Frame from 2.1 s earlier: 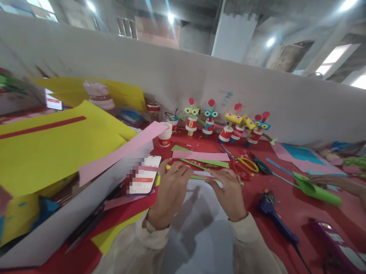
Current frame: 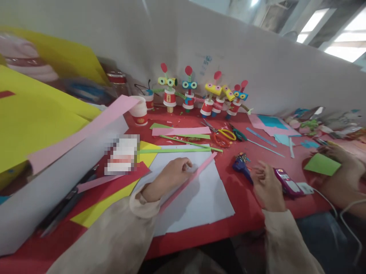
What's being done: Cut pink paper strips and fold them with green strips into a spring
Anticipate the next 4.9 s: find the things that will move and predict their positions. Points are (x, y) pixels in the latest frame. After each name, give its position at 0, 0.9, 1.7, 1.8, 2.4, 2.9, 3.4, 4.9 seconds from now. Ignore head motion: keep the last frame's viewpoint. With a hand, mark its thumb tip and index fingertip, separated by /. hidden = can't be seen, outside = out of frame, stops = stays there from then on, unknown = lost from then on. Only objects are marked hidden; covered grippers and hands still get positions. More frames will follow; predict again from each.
blue hot glue gun: (242, 167) (225, 176) (221, 170) (225, 166) (225, 165) (235, 156) hidden (234, 155)
left hand: (192, 174)/(192, 169) (186, 179)/(190, 174) stops
right hand: (253, 170)/(253, 167) (218, 186)/(219, 186) (220, 175)/(219, 182) (223, 170)/(222, 178) (221, 169)/(222, 178) (231, 160)/(232, 167) unknown

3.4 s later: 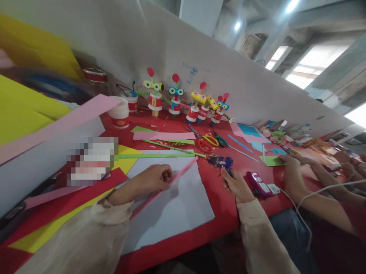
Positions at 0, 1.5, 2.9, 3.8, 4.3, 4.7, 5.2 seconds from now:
narrow pink paper strip: (169, 183) (167, 185) (154, 152) (162, 163) (167, 166) (165, 176) (160, 184)
blue hot glue gun: hidden (214, 161) (224, 169) stops
left hand: (167, 186)/(170, 181) (168, 187)/(170, 182) (155, 151)/(154, 151) (163, 156)/(161, 159) (169, 160)/(165, 166) stops

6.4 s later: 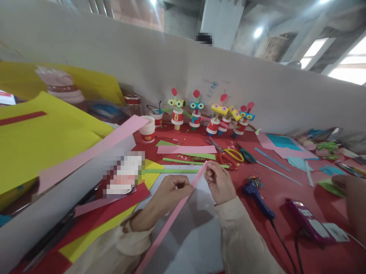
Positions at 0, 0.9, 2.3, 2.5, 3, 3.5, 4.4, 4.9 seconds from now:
narrow pink paper strip: (175, 213) (173, 214) (180, 208) (182, 206) (186, 199) (185, 200) (137, 155) (196, 171)
left hand: (191, 187)/(186, 196) (192, 185)/(184, 193) (175, 172)/(170, 179) (177, 168)/(173, 178) (150, 156)/(146, 163) (172, 167)/(170, 168) (125, 148)/(123, 149) (182, 167)/(183, 170)
right hand: (209, 163)/(210, 166) (231, 157)/(229, 161) (176, 193)/(178, 183) (178, 191)/(179, 183) (178, 192)/(180, 193) (177, 192)/(178, 195) (196, 172)/(195, 180) (190, 172)/(188, 179)

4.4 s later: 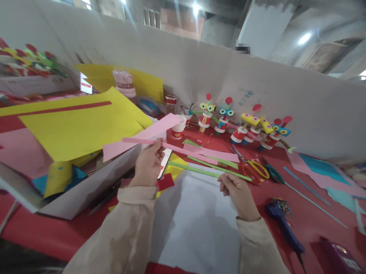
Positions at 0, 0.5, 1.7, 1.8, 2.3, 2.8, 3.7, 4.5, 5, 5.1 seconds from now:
narrow pink paper strip: (172, 148) (221, 174) (220, 191) (222, 188) (222, 192) (223, 199) (251, 172) (245, 171) (213, 142) (199, 129)
left hand: (164, 139)/(162, 140) (209, 167)/(209, 170) (210, 180)/(213, 179) (214, 182)/(216, 179) (216, 182)/(214, 183) (209, 176)/(210, 184) (211, 177)/(209, 187) (209, 180)/(209, 187) (190, 156)/(189, 162) (189, 153)/(189, 157)
right hand: (220, 175)/(217, 183) (215, 173)/(212, 180) (210, 182)/(204, 173) (215, 179)/(208, 171) (212, 183)/(211, 167) (213, 181)/(209, 175) (244, 169)/(235, 169) (236, 170)/(232, 173) (278, 169)/(269, 170) (260, 164)/(254, 166)

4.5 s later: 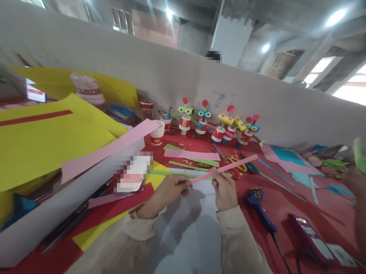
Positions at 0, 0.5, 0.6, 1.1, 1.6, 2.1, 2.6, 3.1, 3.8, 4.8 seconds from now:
narrow pink paper strip: (223, 169) (192, 145) (177, 134) (185, 136) (199, 165) (172, 162) (171, 159) (155, 149) (151, 155) (155, 157)
narrow green paper strip: (198, 168) (198, 168) (198, 168) (199, 167) (209, 151) (199, 140) (217, 140) (214, 153) (207, 140) (206, 147)
left hand: (191, 184)/(192, 190) (169, 162)/(170, 169) (168, 159)/(169, 163) (175, 161)/(175, 166) (197, 181)/(194, 188) (194, 179)/(191, 181) (194, 179)/(193, 181) (185, 169)/(184, 172) (190, 178)/(191, 179) (192, 178)/(191, 182)
right hand: (215, 169)/(213, 173) (250, 163)/(244, 165) (236, 161)/(232, 163) (223, 171)/(219, 170) (200, 174)/(199, 175) (195, 175)/(192, 179) (196, 174)/(193, 174) (189, 179)/(190, 177) (192, 177)/(191, 175) (195, 176)/(196, 178)

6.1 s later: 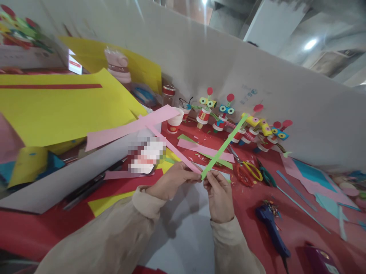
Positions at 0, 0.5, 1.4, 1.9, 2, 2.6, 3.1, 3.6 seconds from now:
narrow pink paper strip: (170, 146) (144, 137) (186, 152) (185, 147) (185, 146) (184, 145) (172, 111) (174, 114)
blue hot glue gun: (271, 224) (271, 224) (277, 220) (213, 214) (214, 211) (214, 209) (234, 212) (227, 209)
narrow green paper strip: (224, 146) (229, 146) (198, 170) stops
left hand: (202, 177)/(201, 179) (196, 162)/(196, 164) (197, 189)/(198, 188) (193, 190)/(193, 189) (193, 190)/(193, 189) (194, 189)/(193, 189) (182, 153)/(179, 161) (191, 157)/(187, 169)
right hand: (207, 173)/(206, 177) (207, 178)/(208, 176) (271, 228)/(274, 221) (220, 221)/(215, 232) (219, 219)/(216, 230) (219, 218)/(218, 230) (239, 222)/(225, 227) (235, 219)/(219, 226)

